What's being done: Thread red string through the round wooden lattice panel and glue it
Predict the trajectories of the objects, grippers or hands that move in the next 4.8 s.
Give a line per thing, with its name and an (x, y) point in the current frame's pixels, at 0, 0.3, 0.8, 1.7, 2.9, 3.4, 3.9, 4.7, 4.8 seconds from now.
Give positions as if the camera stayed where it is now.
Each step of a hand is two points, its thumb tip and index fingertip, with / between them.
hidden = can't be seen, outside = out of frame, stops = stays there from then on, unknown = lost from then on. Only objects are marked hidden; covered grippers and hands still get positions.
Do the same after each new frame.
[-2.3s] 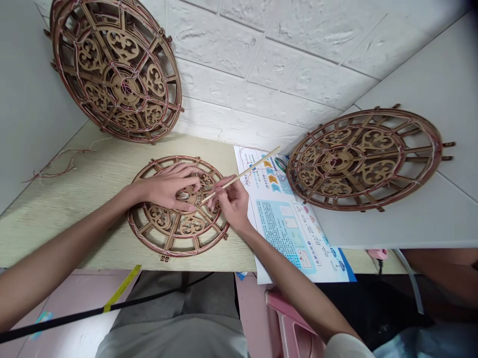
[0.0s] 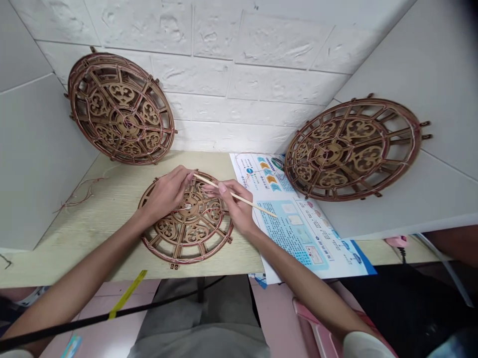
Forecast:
thin wooden stick: (233, 195) (230, 196) (237, 191) (224, 185) (227, 190) (213, 194) (257, 176) (234, 214) (234, 216)
thin red string: hidden hidden hidden hidden (233, 199) (233, 201) (234, 205) (247, 193) (246, 192)
left hand: (192, 177)/(193, 181) (188, 177)/(189, 182) (189, 171)/(186, 170) (203, 192)/(199, 197) (201, 204)/(202, 183) (201, 205)/(201, 183) (200, 205)/(204, 185) (201, 212)/(197, 210) (203, 216)/(201, 214)
right hand: (218, 186)/(213, 189) (215, 189)/(210, 190) (226, 186)/(223, 187) (230, 176)/(228, 185) (209, 200)/(211, 206) (198, 205)/(207, 214) (239, 176)/(235, 189) (210, 221)/(228, 220) (211, 229)/(222, 225)

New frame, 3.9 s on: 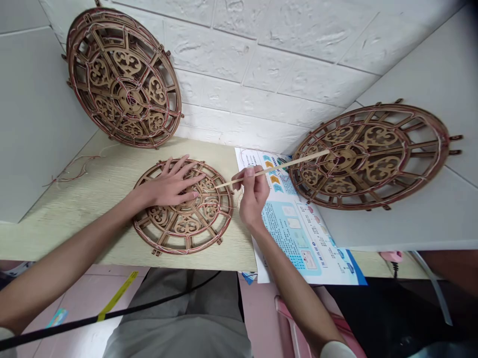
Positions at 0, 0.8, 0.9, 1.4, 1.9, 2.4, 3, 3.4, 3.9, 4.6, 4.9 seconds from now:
round wooden lattice panel: (184, 202) (181, 200) (180, 200) (179, 200) (180, 199) (178, 199) stops
thin wooden stick: (265, 171) (234, 209) (233, 211) (227, 212) (227, 208) (227, 207) (226, 208) (219, 206) stops
thin red string: (236, 199) (251, 188) (250, 188) (251, 190) (254, 196) (253, 194) (252, 193) stops
left hand: (198, 196)/(205, 176) (199, 203)/(195, 201) (201, 208)/(198, 205) (201, 211)/(199, 211) (199, 210)/(198, 211) (199, 209)/(198, 212) (199, 207)/(195, 210) (199, 207)/(199, 211) (200, 207)/(199, 211) (198, 198)/(199, 202) (193, 184)/(195, 171)
right hand: (246, 169)/(238, 183) (208, 213)/(226, 214) (208, 221)/(219, 218) (211, 215)/(216, 218) (208, 205)/(208, 206) (201, 203)/(215, 212) (201, 201)/(212, 208) (200, 198)/(206, 204) (200, 203)/(206, 208) (201, 197)/(205, 202) (202, 197)/(207, 203)

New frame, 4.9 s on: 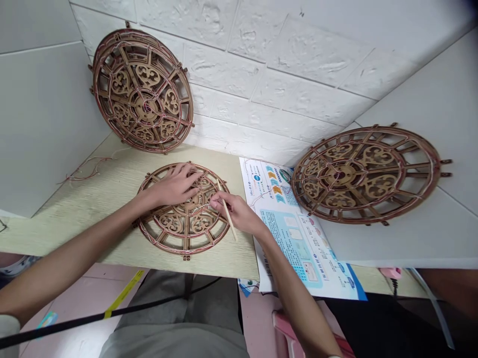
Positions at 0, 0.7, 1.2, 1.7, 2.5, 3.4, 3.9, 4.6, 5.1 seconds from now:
thin wooden stick: (226, 209) (212, 215) (210, 216) (211, 216) (217, 213) (212, 213) (214, 211) (209, 215) (209, 214)
thin red string: (255, 200) (244, 199) (241, 200) (242, 199) (241, 200) (247, 196) (249, 197) (244, 199) (244, 200)
left hand: (200, 189)/(202, 177) (200, 199)/(207, 187) (199, 198)/(207, 187) (199, 197)/(205, 189) (200, 198)/(207, 186) (192, 174)/(194, 164) stops
right hand: (209, 203)/(213, 209) (199, 207)/(199, 212) (199, 210)/(199, 213) (196, 208)/(199, 214) (198, 202)/(202, 211) (197, 203)/(206, 212) (198, 206)/(205, 209) (204, 210)/(205, 215) (202, 207)/(205, 214)

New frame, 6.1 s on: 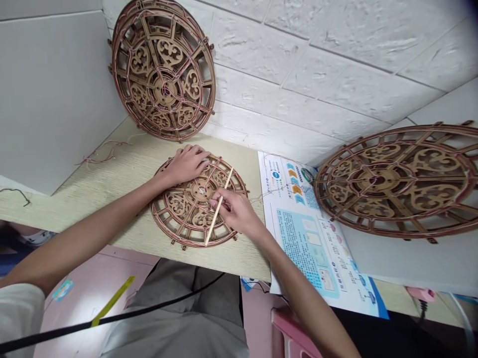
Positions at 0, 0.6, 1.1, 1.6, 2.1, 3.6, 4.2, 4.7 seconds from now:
thin wooden stick: (219, 206) (222, 202) (247, 203) (259, 192) (251, 188) (248, 187) (254, 185) (253, 187)
thin red string: (261, 197) (263, 197) (278, 192) (266, 188) stops
right hand: (215, 204)/(214, 207) (214, 202)/(218, 204) (236, 180)/(235, 186) (232, 185)/(224, 203) (228, 182)/(224, 202) (222, 181)/(229, 203) (233, 178)/(231, 201) (229, 181)/(229, 203)

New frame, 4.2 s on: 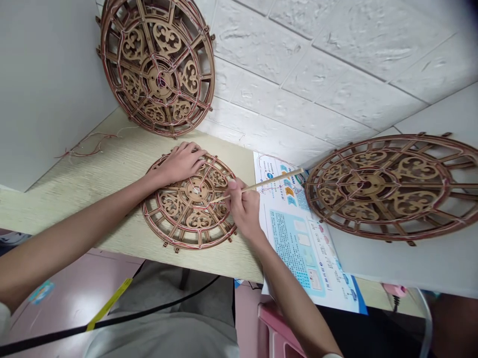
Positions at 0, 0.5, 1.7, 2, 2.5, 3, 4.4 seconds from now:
thin wooden stick: (252, 187) (251, 188) (246, 185) (243, 184) (286, 182) (273, 181) (225, 213)
thin red string: (267, 189) (267, 189) (267, 189) (267, 189) (267, 189) hidden (232, 254)
left hand: (202, 161)/(205, 155) (202, 161)/(205, 155) (202, 161)/(205, 154) (203, 161)/(205, 154) (205, 166)/(200, 157) (214, 172)/(217, 157) (203, 152)/(195, 158)
right hand: (232, 179)/(228, 202) (227, 182)/(225, 203) (223, 180)/(224, 201) (216, 179)/(222, 200) (269, 163)/(250, 176) (267, 160)/(252, 169) (204, 218)/(212, 220)

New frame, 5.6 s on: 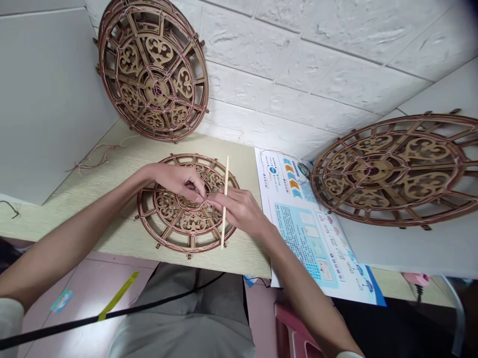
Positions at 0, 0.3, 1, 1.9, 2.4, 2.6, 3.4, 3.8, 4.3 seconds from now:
thin wooden stick: (225, 201) (225, 201) (228, 207) (220, 211) (217, 211) (216, 209) (219, 205) (225, 201) (257, 188)
thin red string: (207, 202) (206, 202) (210, 204) (207, 198) (206, 198) (207, 199) (206, 198) (209, 189) (214, 204)
left hand: (203, 202)/(201, 209) (203, 205)/(200, 207) (205, 206)/(198, 206) (207, 194)/(200, 195) (207, 195)/(200, 196) (207, 196)/(201, 197) (202, 201)/(200, 198) (209, 179)/(206, 177) (212, 185)/(217, 169)
right hand: (212, 202)/(207, 203) (211, 199)/(207, 200) (204, 202)/(211, 204) (204, 203)/(209, 210) (204, 205)/(206, 210) (204, 205)/(209, 210) (205, 206)/(211, 206) (209, 195)/(217, 201) (237, 178)/(221, 203)

